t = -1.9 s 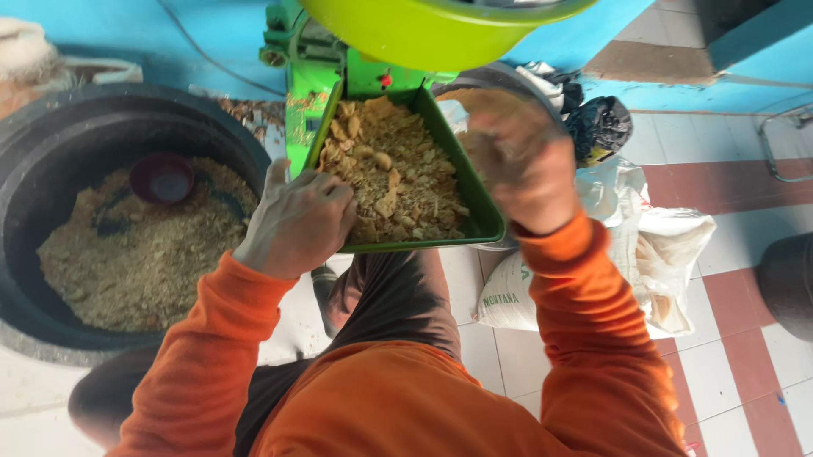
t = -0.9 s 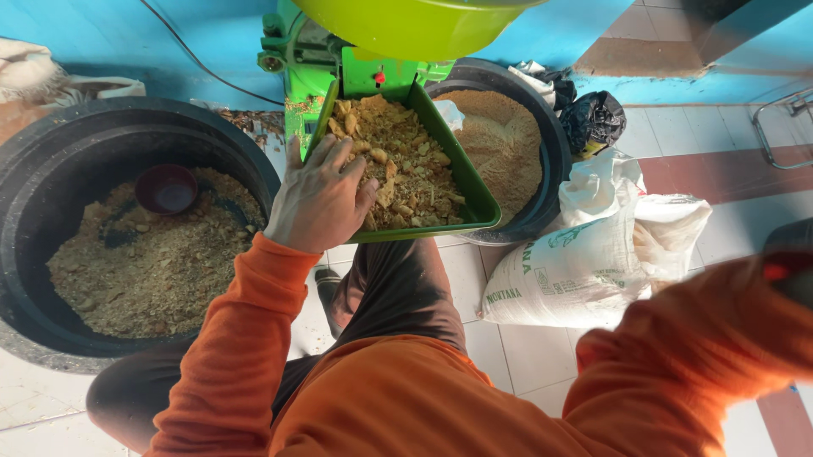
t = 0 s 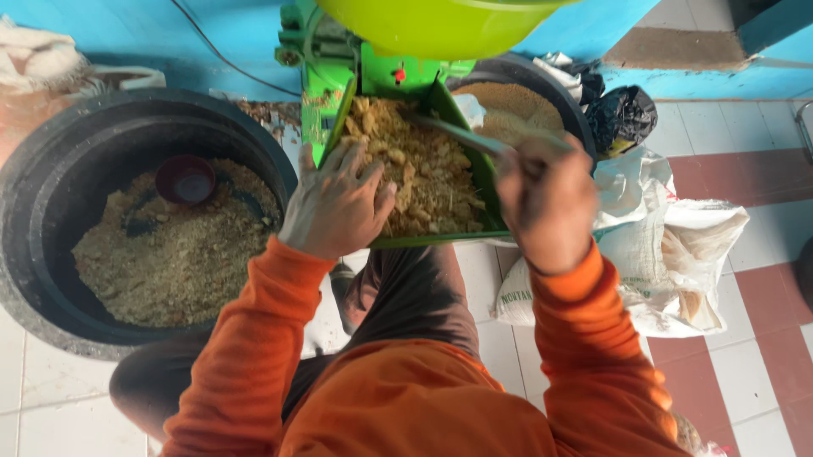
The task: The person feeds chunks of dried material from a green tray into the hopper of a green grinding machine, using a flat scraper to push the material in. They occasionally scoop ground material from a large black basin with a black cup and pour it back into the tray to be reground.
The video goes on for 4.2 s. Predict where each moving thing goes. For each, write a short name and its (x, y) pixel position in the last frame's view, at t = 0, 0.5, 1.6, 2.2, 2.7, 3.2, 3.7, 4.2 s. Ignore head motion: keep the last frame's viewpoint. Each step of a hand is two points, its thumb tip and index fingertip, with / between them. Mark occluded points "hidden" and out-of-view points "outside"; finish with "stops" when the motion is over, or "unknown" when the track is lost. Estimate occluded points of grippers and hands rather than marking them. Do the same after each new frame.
long flat scraper: (470, 138) (452, 138) (453, 141) (466, 136) (451, 145) (488, 146) (486, 145) (459, 144)
left hand: (390, 188)/(374, 170) (388, 186)/(371, 175) (381, 189)/(373, 177) (380, 191)/(369, 188) (378, 193)/(371, 184) (355, 145)/(359, 139) (355, 159)/(367, 145) (371, 188)/(354, 160)
right hand: (511, 153)/(536, 157) (492, 174)/(510, 176) (508, 167)/(536, 174) (497, 148)/(522, 150) (491, 167)/(514, 170) (514, 166)/(539, 168) (505, 162)/(534, 163) (480, 175)/(501, 178)

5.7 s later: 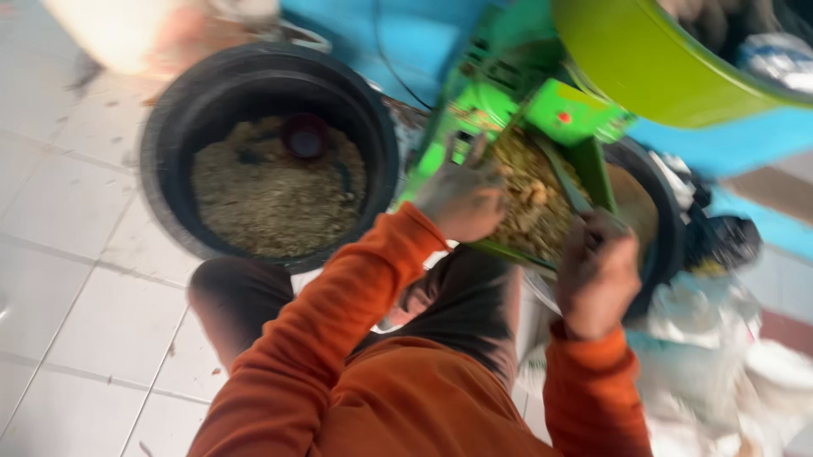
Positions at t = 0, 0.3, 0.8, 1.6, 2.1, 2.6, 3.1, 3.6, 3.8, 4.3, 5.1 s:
long flat scraper: (568, 187) (646, 221) (594, 194) (581, 199) (620, 211) (590, 201) (622, 216) (650, 220) (618, 206) (590, 203) (567, 193)
left hand: (500, 207)/(492, 183) (502, 210)/(499, 179) (502, 211)/(498, 193) (497, 216)/(491, 199) (497, 214)/(491, 202) (496, 215)/(492, 202) (495, 216)/(492, 204) (493, 216)/(494, 205) (495, 216)/(496, 203) (494, 217)/(492, 207) (492, 215)/(489, 204)
right hand: (582, 224)/(598, 230) (685, 267)/(708, 279) (610, 236)/(630, 242) (601, 244)/(620, 252) (650, 254)/(670, 260) (599, 245)/(617, 249) (671, 266)/(690, 270) (705, 253)/(724, 259) (659, 254)/(676, 256) (606, 251)/(621, 251) (581, 240)/(595, 241)

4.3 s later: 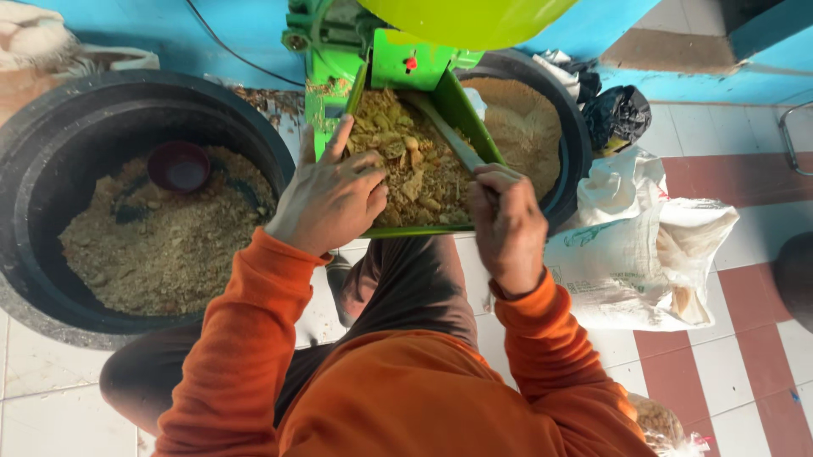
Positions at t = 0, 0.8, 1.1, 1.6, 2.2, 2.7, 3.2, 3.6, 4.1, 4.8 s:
long flat scraper: (457, 145) (430, 143) (503, 151) (471, 147) (483, 158) (445, 158) (453, 137) (431, 151) (433, 152) (465, 147)
right hand: (490, 186)/(502, 182) (462, 185)/(474, 183) (565, 184)/(575, 175) (511, 184)/(525, 185) (546, 190)/(562, 188) (491, 189)/(511, 187) (481, 172)/(499, 173) (461, 198)/(476, 195) (465, 204)/(482, 203) (497, 183)/(507, 180)

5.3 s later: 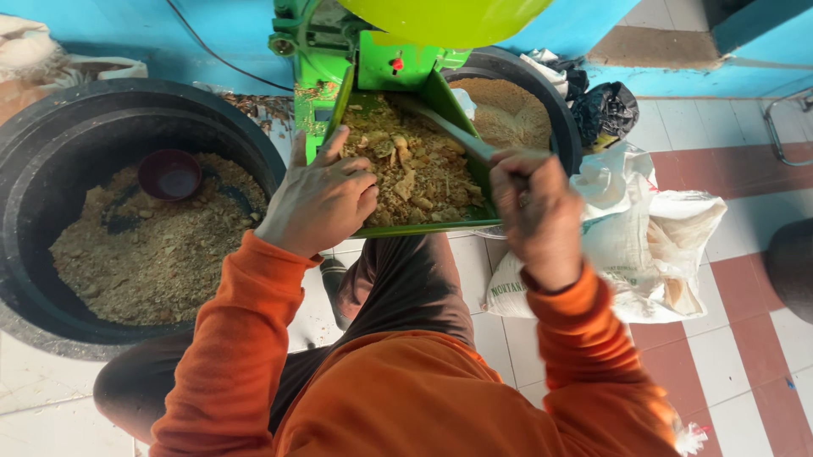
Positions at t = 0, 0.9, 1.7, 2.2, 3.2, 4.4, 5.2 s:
long flat scraper: (465, 138) (503, 145) (453, 134) (546, 159) (456, 144) (546, 169) (467, 143)
left hand: (371, 192)/(366, 190) (369, 197)/(370, 185) (355, 172)/(365, 179) (359, 158)/(364, 163) (358, 178)/(354, 162) (387, 153)/(392, 154) (384, 151)/(390, 149)
right hand: (501, 173)/(513, 167) (579, 155)/(595, 147) (476, 175)/(486, 170) (622, 187)/(635, 186) (485, 178)/(508, 175) (618, 185)/(639, 179) (497, 193)/(512, 188)

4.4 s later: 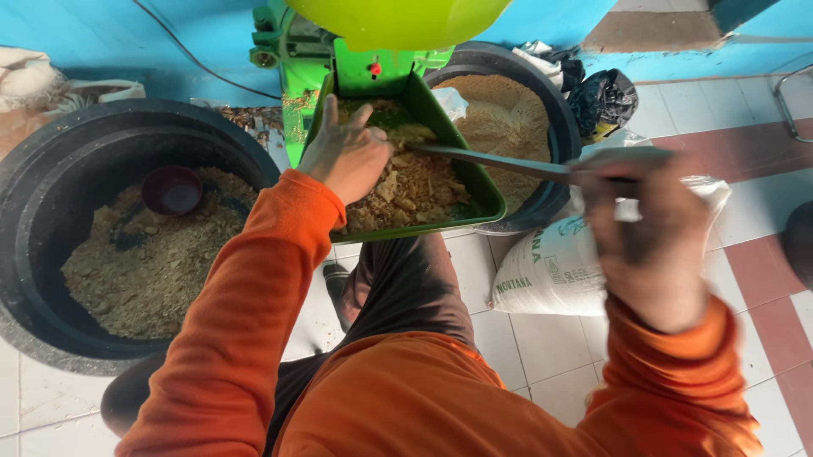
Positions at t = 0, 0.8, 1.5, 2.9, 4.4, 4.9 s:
long flat scraper: (513, 164) (438, 142) (475, 159) (419, 154) (430, 146) (426, 164)
left hand: (371, 156)/(377, 157) (368, 155)/(374, 152) (334, 125)/(343, 121) (337, 182)/(331, 174) (343, 187)/(335, 177) (341, 187)/(331, 181)
right hand: (585, 175)/(604, 167) (472, 190)/(485, 184) (539, 187)/(547, 184) (447, 193)/(460, 190) (461, 185)/(472, 179) (456, 193)/(470, 193)

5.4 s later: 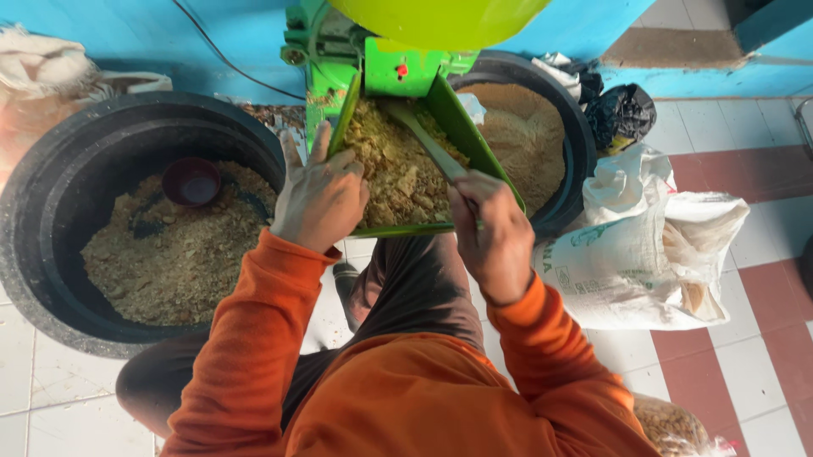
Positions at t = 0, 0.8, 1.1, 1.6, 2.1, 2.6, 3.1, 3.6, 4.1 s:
long flat scraper: (434, 150) (543, 170) (479, 151) (453, 148) (432, 145) (432, 142) (491, 157) (453, 149) (439, 143)
left hand: (361, 182)/(351, 178) (380, 183)/(366, 172) (375, 181)/(362, 176) (368, 182)/(357, 177) stops
right hand: (459, 197)/(471, 194) (615, 183)/(637, 180) (523, 190)/(537, 185) (472, 186)/(484, 182) (465, 191)/(479, 186) (462, 181)/(471, 174) (549, 195)/(556, 190) (471, 189)/(484, 185) (463, 184)/(474, 176)

